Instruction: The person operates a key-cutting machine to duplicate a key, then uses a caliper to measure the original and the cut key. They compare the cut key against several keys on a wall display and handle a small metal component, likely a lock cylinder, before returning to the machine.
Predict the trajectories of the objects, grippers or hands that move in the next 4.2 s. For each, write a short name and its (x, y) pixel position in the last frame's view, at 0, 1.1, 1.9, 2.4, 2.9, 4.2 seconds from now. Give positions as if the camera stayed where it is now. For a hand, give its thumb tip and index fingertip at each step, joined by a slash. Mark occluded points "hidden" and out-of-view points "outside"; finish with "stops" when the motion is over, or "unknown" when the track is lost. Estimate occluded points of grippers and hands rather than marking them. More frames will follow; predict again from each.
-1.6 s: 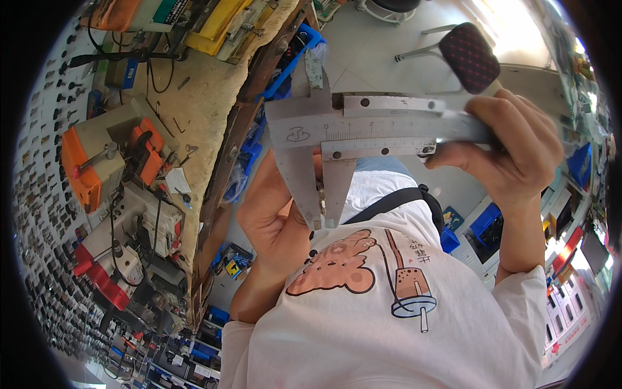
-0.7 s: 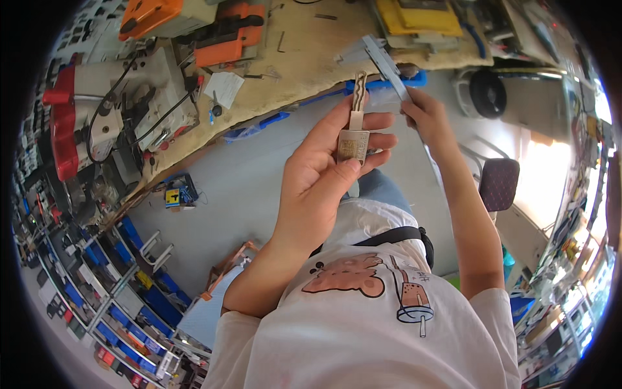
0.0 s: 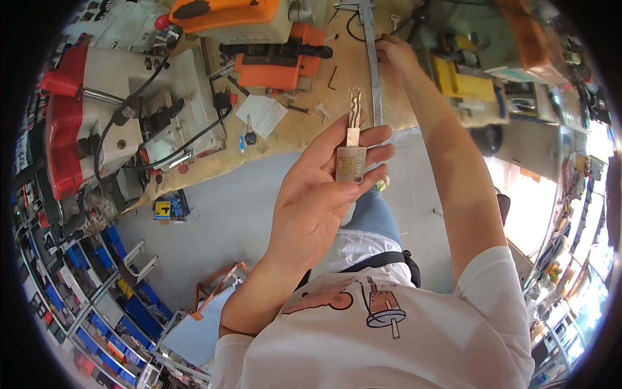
square-headed key with wavy groove: (353, 139) hidden hidden hidden hidden (501, 357)
white earbud: hidden hidden hidden (578, 159) (564, 143) hidden
white earbud: hidden hidden hidden (579, 195) (564, 148) hidden

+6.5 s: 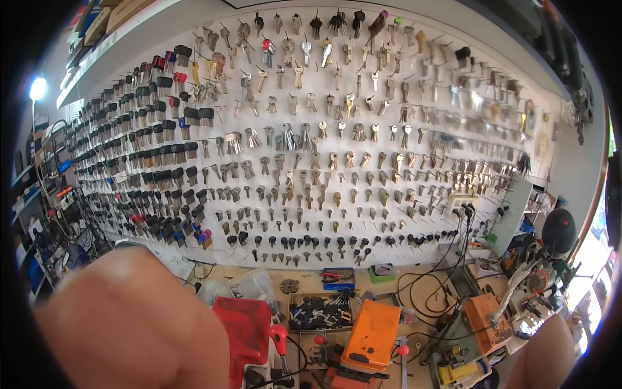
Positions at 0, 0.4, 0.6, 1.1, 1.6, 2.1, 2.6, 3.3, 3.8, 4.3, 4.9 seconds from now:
square-headed key with wavy groove: hidden (290, 199) (309, 199) (318, 203) (341, 260) (353, 276) (354, 284) (348, 277) (348, 280) (348, 276) (347, 271)
silver grooved key blank: hidden hidden hidden hidden hidden hidden hidden hidden hidden (369, 58) (348, 84)
left hand: (105, 379)/(143, 208) (298, 212)/(314, 214) (314, 211)/(326, 216) (324, 213)/(336, 217) (343, 264)/(349, 263) (353, 284)/(358, 283) (356, 292)/(361, 291) (349, 286)/(354, 283) (348, 288)/(354, 284) (353, 294)/(356, 289) (345, 281)/(351, 274)

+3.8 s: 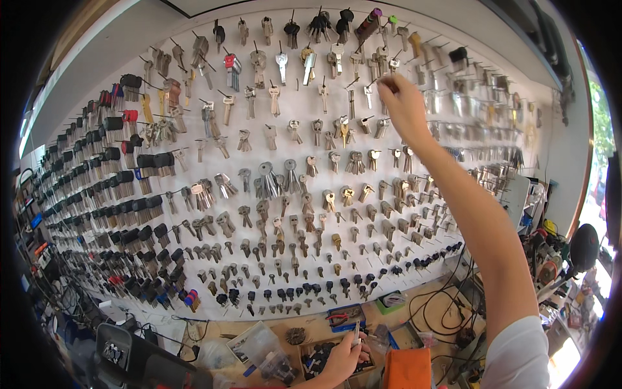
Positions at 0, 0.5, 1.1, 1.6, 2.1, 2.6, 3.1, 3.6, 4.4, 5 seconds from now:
square-headed key with wavy groove: (356, 336) (355, 334) (355, 331) (422, 365) (474, 386) (496, 386) (502, 384) (506, 387) outside outside
silver grooved key blank: hidden (347, 65) (334, 101) (434, 359) (493, 375) (512, 376) (516, 374) (520, 377) (508, 385) outside
left hand: (358, 346)/(362, 338) (368, 354)/(368, 347) (355, 343)/(359, 332) (429, 372)/(434, 363) outside/(474, 387) outside/(493, 386) outside/(495, 388) outside outside outside
right hand: (381, 91)/(381, 89) (341, 67)/(349, 69) (357, 119)/(355, 120) (448, 355)/(446, 348) (504, 368)/(502, 358) (524, 372)/(520, 363) (523, 370)/(527, 357) (528, 374)/(532, 363) (520, 381)/(518, 368) outside/(512, 385)

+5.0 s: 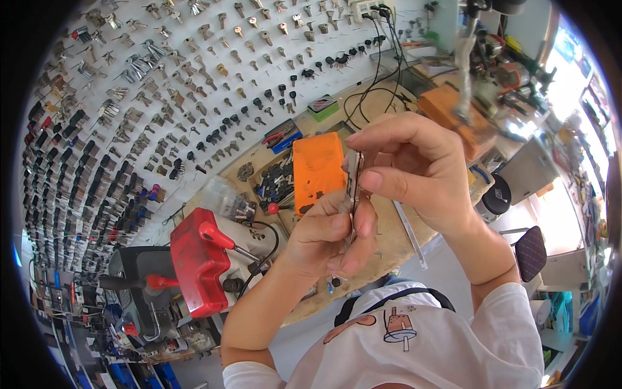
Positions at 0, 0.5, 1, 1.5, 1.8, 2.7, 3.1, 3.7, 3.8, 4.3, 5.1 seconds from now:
square-headed key with wavy groove: (350, 194) (347, 197) (346, 200) (345, 220) (349, 219) (303, 227) (207, 211) (221, 147) (230, 147) (241, 148) (237, 147)
silver grooved key blank: (357, 180) (350, 177) (351, 182) (351, 208) (356, 207) (308, 195) (208, 184) (220, 131) (228, 132) (240, 139) hidden
left hand: (335, 215)/(360, 230) (330, 211)/(355, 227) (327, 218)/(353, 234) (324, 241)/(357, 242) (328, 243)/(360, 247) (298, 227)/(325, 233) (203, 212)/(225, 215) (220, 149)/(233, 149) (230, 149)/(241, 148) (243, 149)/(253, 149) (240, 145)/(246, 148)
right hand: (369, 180)/(354, 140) (363, 177)/(349, 143) (369, 171)/(349, 137) (362, 215)/(348, 160) (368, 215)/(352, 169) (315, 196)/(309, 168) (210, 178)/(205, 157) (220, 126)/(218, 117) (227, 128)/(225, 121) (236, 130)/(237, 127) outside

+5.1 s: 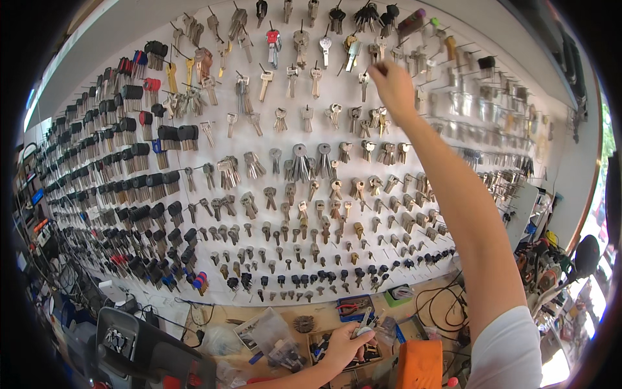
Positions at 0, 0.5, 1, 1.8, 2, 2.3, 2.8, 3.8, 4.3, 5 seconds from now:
square-headed key with wavy groove: (363, 329) (364, 334) (358, 327) (401, 268) (410, 273) (397, 300) (331, 318) (354, 324) (407, 334) outside
silver grooved key blank: hidden hidden hidden (430, 267) (436, 270) (421, 281) (403, 55) hidden hidden hidden
shiny square-headed key blanks on wire ring: (352, 54) (356, 47) (383, 25) (423, 290) (429, 300) (418, 309) (343, 333) (369, 325) (431, 353) outside
left hand: (370, 330)/(370, 333) (372, 335)/(372, 338) (367, 328)/(371, 331) (412, 277)/(411, 278) (422, 285)/(420, 283) (412, 304)/(408, 298) (342, 324)/(343, 323) (364, 335)/(365, 328) (418, 352)/(415, 345) outside
right hand: (371, 71)/(376, 73) (354, 58)/(361, 59) (384, 33)/(386, 33) (438, 263)/(430, 272) (443, 271)/(431, 275) (423, 287)/(419, 282) (410, 53)/(406, 55) (389, 55)/(393, 59) (435, 335)/(427, 335) (519, 373)/(510, 373)

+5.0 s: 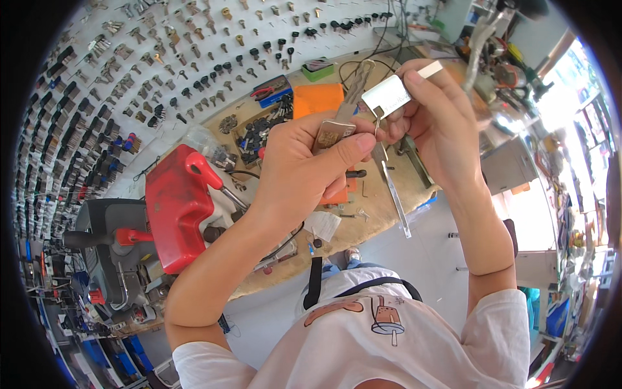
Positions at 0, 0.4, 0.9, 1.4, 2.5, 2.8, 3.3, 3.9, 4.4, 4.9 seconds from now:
square-headed key with wavy groove: (342, 115) (374, 143) (365, 137) (363, 143) (367, 153) (370, 153) (358, 154) (338, 157) (291, 150) (179, 96)
shiny square-headed key blanks on wire ring: (393, 93) (421, 119) (420, 150) (425, 120) (426, 126) (428, 142) (415, 130) (383, 135) (320, 91) (223, 58)
left hand: (369, 138)/(369, 135) (389, 164)/(393, 155) (393, 159)/(392, 156) (394, 160)/(395, 151) (409, 166)/(395, 148) (413, 181)/(400, 164) (401, 172)/(390, 153) (364, 149)/(362, 149) (316, 146)/(316, 132) (199, 79)/(210, 71)
right hand: (417, 75)/(401, 78) (445, 101)/(427, 99) (453, 141)/(439, 125) (451, 102)/(432, 99) (457, 114)/(433, 109) (456, 141)/(442, 120) (449, 120)/(426, 108) (401, 130)/(401, 121) (329, 58)/(318, 77) (239, 33)/(231, 48)

